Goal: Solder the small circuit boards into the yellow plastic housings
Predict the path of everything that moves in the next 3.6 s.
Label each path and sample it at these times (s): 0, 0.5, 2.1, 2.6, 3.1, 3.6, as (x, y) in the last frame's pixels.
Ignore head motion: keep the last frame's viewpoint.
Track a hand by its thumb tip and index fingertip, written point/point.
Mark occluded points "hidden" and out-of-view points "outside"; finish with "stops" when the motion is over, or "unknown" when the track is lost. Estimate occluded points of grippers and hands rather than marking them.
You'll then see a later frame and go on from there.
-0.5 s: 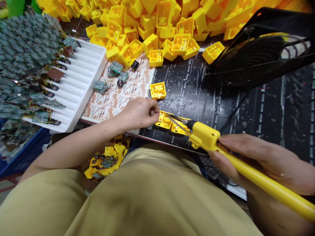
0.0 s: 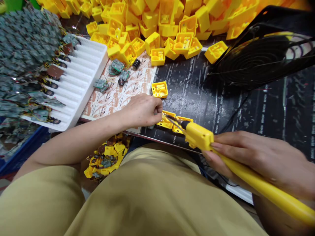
yellow soldering gun: (199, 136) (240, 121) (185, 75) (202, 98) (222, 127) (207, 123)
yellow plastic housing: (159, 90) (159, 90) (174, 104) (174, 108) stops
left hand: (157, 114)/(158, 114) (157, 114)/(158, 114) (138, 39)/(142, 44) (161, 103)/(163, 105) (164, 104)/(165, 105) (166, 101)/(166, 103)
right hand: (207, 150)/(214, 152) (234, 145)/(246, 114) (167, 110)/(169, 92) unknown

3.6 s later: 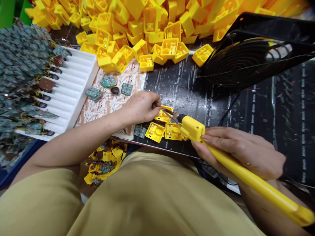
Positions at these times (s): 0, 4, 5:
yellow soldering gun: (193, 129) (227, 113) (177, 112)
yellow plastic housing: (155, 132) (156, 116) (155, 110)
yellow plastic housing: (174, 132) (174, 132) (158, 127)
small green circuit board with wires: (127, 88) (127, 88) (138, 122)
left hand: (157, 107)/(157, 108) (156, 126)/(154, 125) (127, 133)/(133, 124)
right hand: (195, 142)/(203, 145) (199, 134)/(198, 121) (160, 139)/(161, 125)

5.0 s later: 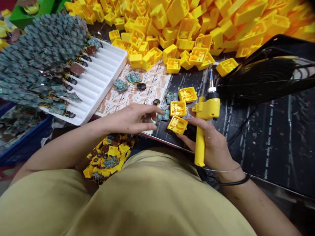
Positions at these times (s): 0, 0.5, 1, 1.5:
yellow soldering gun: (206, 110) (215, 114) (216, 133) (217, 155)
left hand: (153, 124)/(158, 117) (163, 119)/(161, 120) (172, 125)/(169, 128) (173, 125)/(168, 128)
right hand: (181, 135)/(188, 120) (185, 141)/(196, 123) unknown

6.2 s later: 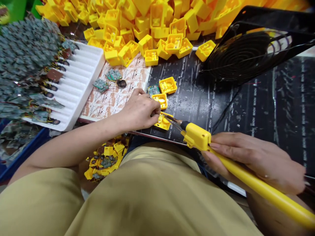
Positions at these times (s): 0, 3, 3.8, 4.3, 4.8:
yellow soldering gun: (197, 137) (241, 96) (199, 98) (195, 102) (213, 99)
yellow plastic housing: hidden (157, 119) (151, 112) (161, 120) (162, 119)
left hand: (156, 114)/(155, 116) (153, 125)/(160, 109) (149, 121)/(152, 100) (149, 118)/(155, 104) (110, 92)/(112, 92)
right hand: (205, 150)/(210, 153) (210, 128)/(209, 117) (170, 133)/(181, 111) (177, 130)/(176, 114) (186, 127)/(191, 113)

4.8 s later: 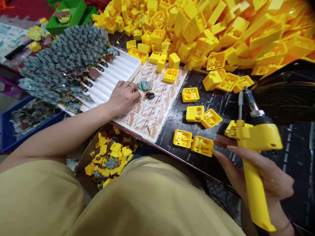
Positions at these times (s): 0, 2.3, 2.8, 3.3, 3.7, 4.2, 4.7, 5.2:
yellow soldering gun: (255, 138) (242, 175) (243, 169) (229, 164) (232, 163) (252, 152) (273, 141) (216, 124)
yellow plastic housing: (202, 146) (202, 146) (202, 146) (202, 146) (202, 146) (202, 146) (202, 146) (190, 136)
left hand: (139, 99)/(139, 98) (175, 134)/(170, 135) (176, 130)/(174, 133) (179, 129)/(177, 130) (178, 129)/(176, 129) (179, 129)/(177, 131) (158, 97)/(160, 96) (185, 92)/(183, 94)
right hand: (211, 154)/(227, 145) (240, 192)/(250, 188) (246, 179)/(255, 166) (234, 178)/(246, 185) (236, 177)/(247, 183) unknown

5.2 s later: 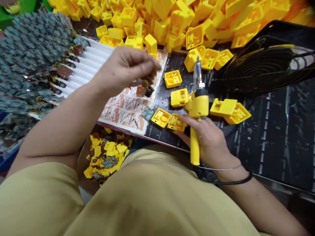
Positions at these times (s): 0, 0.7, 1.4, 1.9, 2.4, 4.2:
yellow soldering gun: (198, 107) (186, 99) (193, 100) (205, 123) (219, 149) (218, 155)
left hand: (160, 77)/(160, 81) (165, 108)/(158, 108) (169, 111)/(167, 109) (167, 118)/(166, 120) (168, 118)/(165, 120) (169, 122)/(164, 126)
right hand: (180, 133)/(183, 120) (166, 125)/(171, 115) (170, 123)/(180, 113) unknown

